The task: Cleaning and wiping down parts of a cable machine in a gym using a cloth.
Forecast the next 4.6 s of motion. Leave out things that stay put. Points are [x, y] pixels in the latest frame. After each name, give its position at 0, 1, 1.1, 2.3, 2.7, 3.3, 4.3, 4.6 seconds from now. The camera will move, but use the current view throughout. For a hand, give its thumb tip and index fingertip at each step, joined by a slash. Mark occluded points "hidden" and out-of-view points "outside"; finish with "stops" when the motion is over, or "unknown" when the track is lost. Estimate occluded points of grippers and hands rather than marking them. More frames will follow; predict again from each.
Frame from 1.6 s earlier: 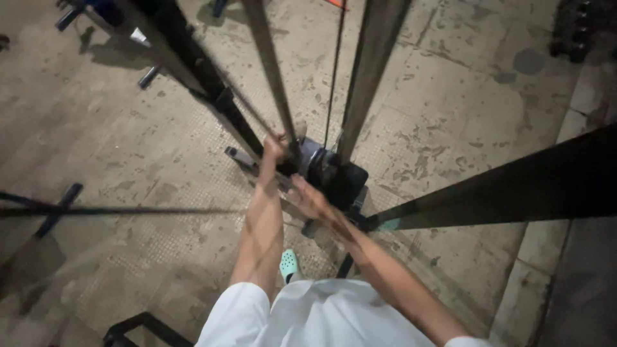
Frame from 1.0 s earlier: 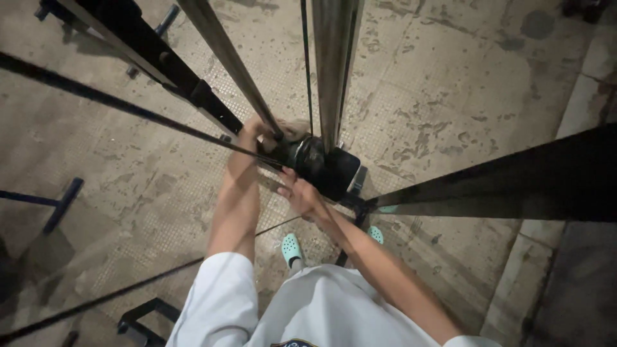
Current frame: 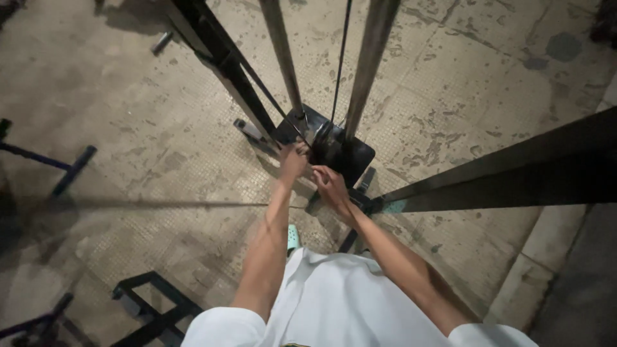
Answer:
brown cleaning cloth: [303, 150] [332, 162] [332, 165] [235, 185] [168, 215] [156, 245] [212, 257] [89, 320]
left hand: [306, 150]/[305, 144] [333, 173]/[335, 166] [328, 181]/[331, 176] [168, 208]/[168, 172] [117, 248]/[68, 197] [164, 303]/[96, 281] [207, 286]/[201, 241] outside
right hand: [315, 172]/[312, 167] [338, 177]/[341, 172] [335, 182]/[340, 177] [269, 175]/[250, 153] [216, 214]/[209, 178] [159, 217]/[137, 215] [213, 237]/[222, 241] [53, 268]/[98, 254]

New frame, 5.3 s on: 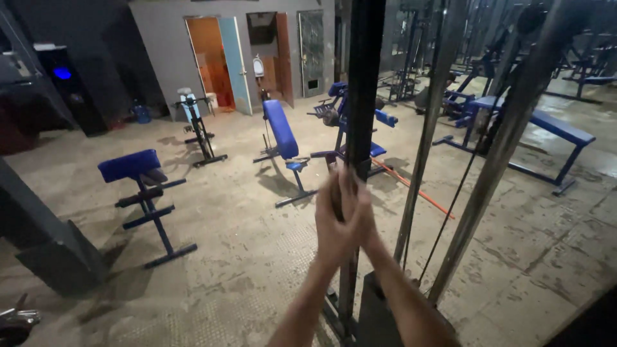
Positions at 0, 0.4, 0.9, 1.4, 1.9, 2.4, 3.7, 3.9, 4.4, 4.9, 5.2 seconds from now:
brown cleaning cloth: [337, 193] [346, 303] [346, 329] [345, 197] [345, 220] [332, 287] [343, 333] [345, 341] outside outside outside
left hand: [365, 197]/[339, 169] [358, 302]/[339, 284] [361, 336]/[331, 313] [367, 203]/[338, 172] [356, 231]/[334, 208] [341, 287]/[328, 270] [349, 336]/[339, 321] [351, 345]/[341, 330] outside outside outside
right hand: [346, 190]/[343, 176] [349, 292]/[341, 293] [343, 321]/[345, 322] [345, 180]/[339, 193] [361, 217]/[339, 208] [330, 278]/[329, 285] [345, 324]/[340, 332] [344, 331]/[339, 335] outside outside outside

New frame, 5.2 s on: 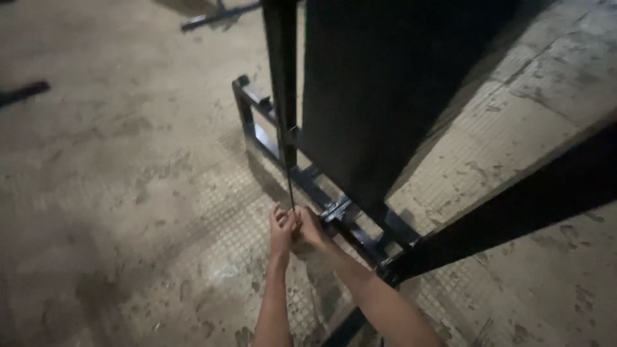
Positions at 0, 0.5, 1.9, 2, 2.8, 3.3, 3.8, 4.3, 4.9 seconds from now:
brown cleaning cloth: [297, 231] [317, 226] [340, 215] [345, 210] [331, 192] [375, 165] [375, 163] [361, 162] [414, 92]
left hand: [291, 209]/[279, 204] [311, 206]/[309, 202] [322, 223]/[310, 214] [312, 220]/[303, 215] [237, 184]/[218, 158] [378, 148]/[377, 138] [376, 146]/[374, 138] [375, 128]/[373, 117] [372, 47]/[368, 36]
right hand: [293, 210]/[298, 220] [322, 193]/[320, 195] [370, 208]/[379, 189] [374, 198]/[380, 179] [433, 155]/[425, 152] [395, 150]/[392, 115] [393, 143]/[394, 140] [382, 171]/[377, 144] [446, 62]/[469, 49]

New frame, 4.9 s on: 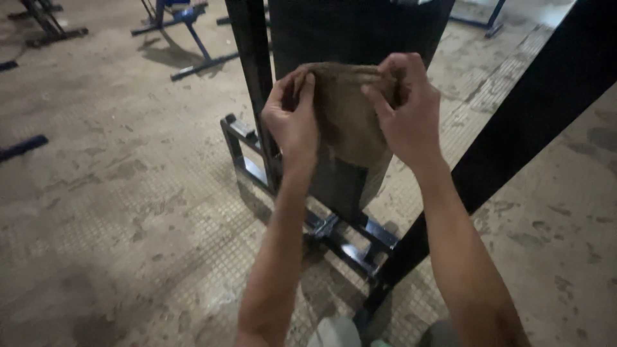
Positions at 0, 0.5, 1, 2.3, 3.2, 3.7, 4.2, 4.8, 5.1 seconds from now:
brown cleaning cloth: [347, 111] [340, 76] [361, 55] [388, 35] [304, 48] [359, 90] [302, 77] [349, 141] [336, 131]
left hand: [307, 78]/[305, 70] [370, 77]/[350, 60] [389, 69]/[378, 34] [434, 63]/[438, 11] [301, 40]/[286, 9] [392, 107]/[378, 72] [321, 67]/[301, 36] [370, 143]/[347, 122] [355, 131]/[334, 113]
right hand: [366, 84]/[381, 72] [362, 59]/[380, 26] [416, 76]/[431, 33] [417, 89]/[438, 34] [416, 95]/[436, 38] [424, 98]/[441, 41] [409, 101]/[440, 41] [407, 105]/[436, 44] [409, 100]/[437, 45]

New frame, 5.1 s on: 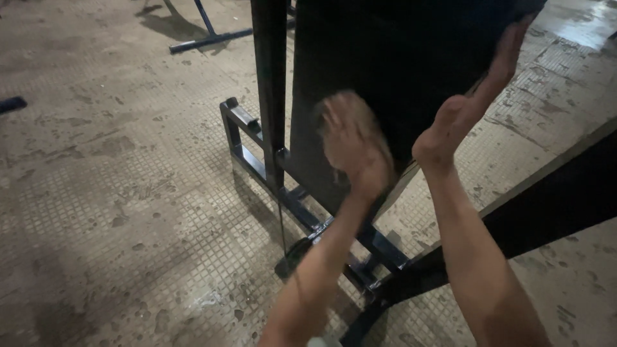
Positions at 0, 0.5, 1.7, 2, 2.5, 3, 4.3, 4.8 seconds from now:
brown cleaning cloth: [351, 130] [307, 88] [304, 112] [303, 131] [342, 195] [300, 128] [297, 154] [351, 220]
left hand: [372, 133]/[352, 110] [296, 69]/[284, 61] [312, 105]/[292, 89] [311, 124]/[290, 110] [365, 199]/[338, 177] [295, 119]/[282, 107] [296, 146]/[283, 138] [367, 222]/[364, 218]
right hand: [455, 106]/[502, 42] [453, 111]/[506, 43] [447, 86]/[510, 51] [397, 106]/[455, 86] [379, 161]/[418, 141] [370, 166]/[414, 143] [368, 163]/[412, 139] [365, 165]/[410, 139]

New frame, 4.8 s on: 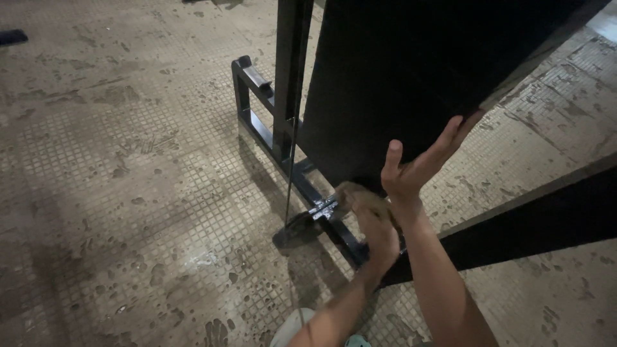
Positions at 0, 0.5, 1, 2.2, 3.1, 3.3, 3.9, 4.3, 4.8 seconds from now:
brown cleaning cloth: [362, 202] [333, 155] [334, 146] outside [512, 55] [497, 82] [480, 67] [415, 136] [489, 99]
left hand: [378, 207]/[375, 202] [338, 148]/[317, 139] [356, 137]/[330, 123] [503, 70]/[538, 3] outside outside [530, 8]/outside outside [506, 77]/[556, 25]
right hand: [396, 147]/[454, 123] [394, 149]/[449, 122] [381, 142]/[435, 112] [528, 29]/[569, 2] [505, 60]/[565, 21] [494, 75]/[543, 46] [530, 25]/[541, 4] [401, 141]/[416, 118] [487, 80]/[524, 57]

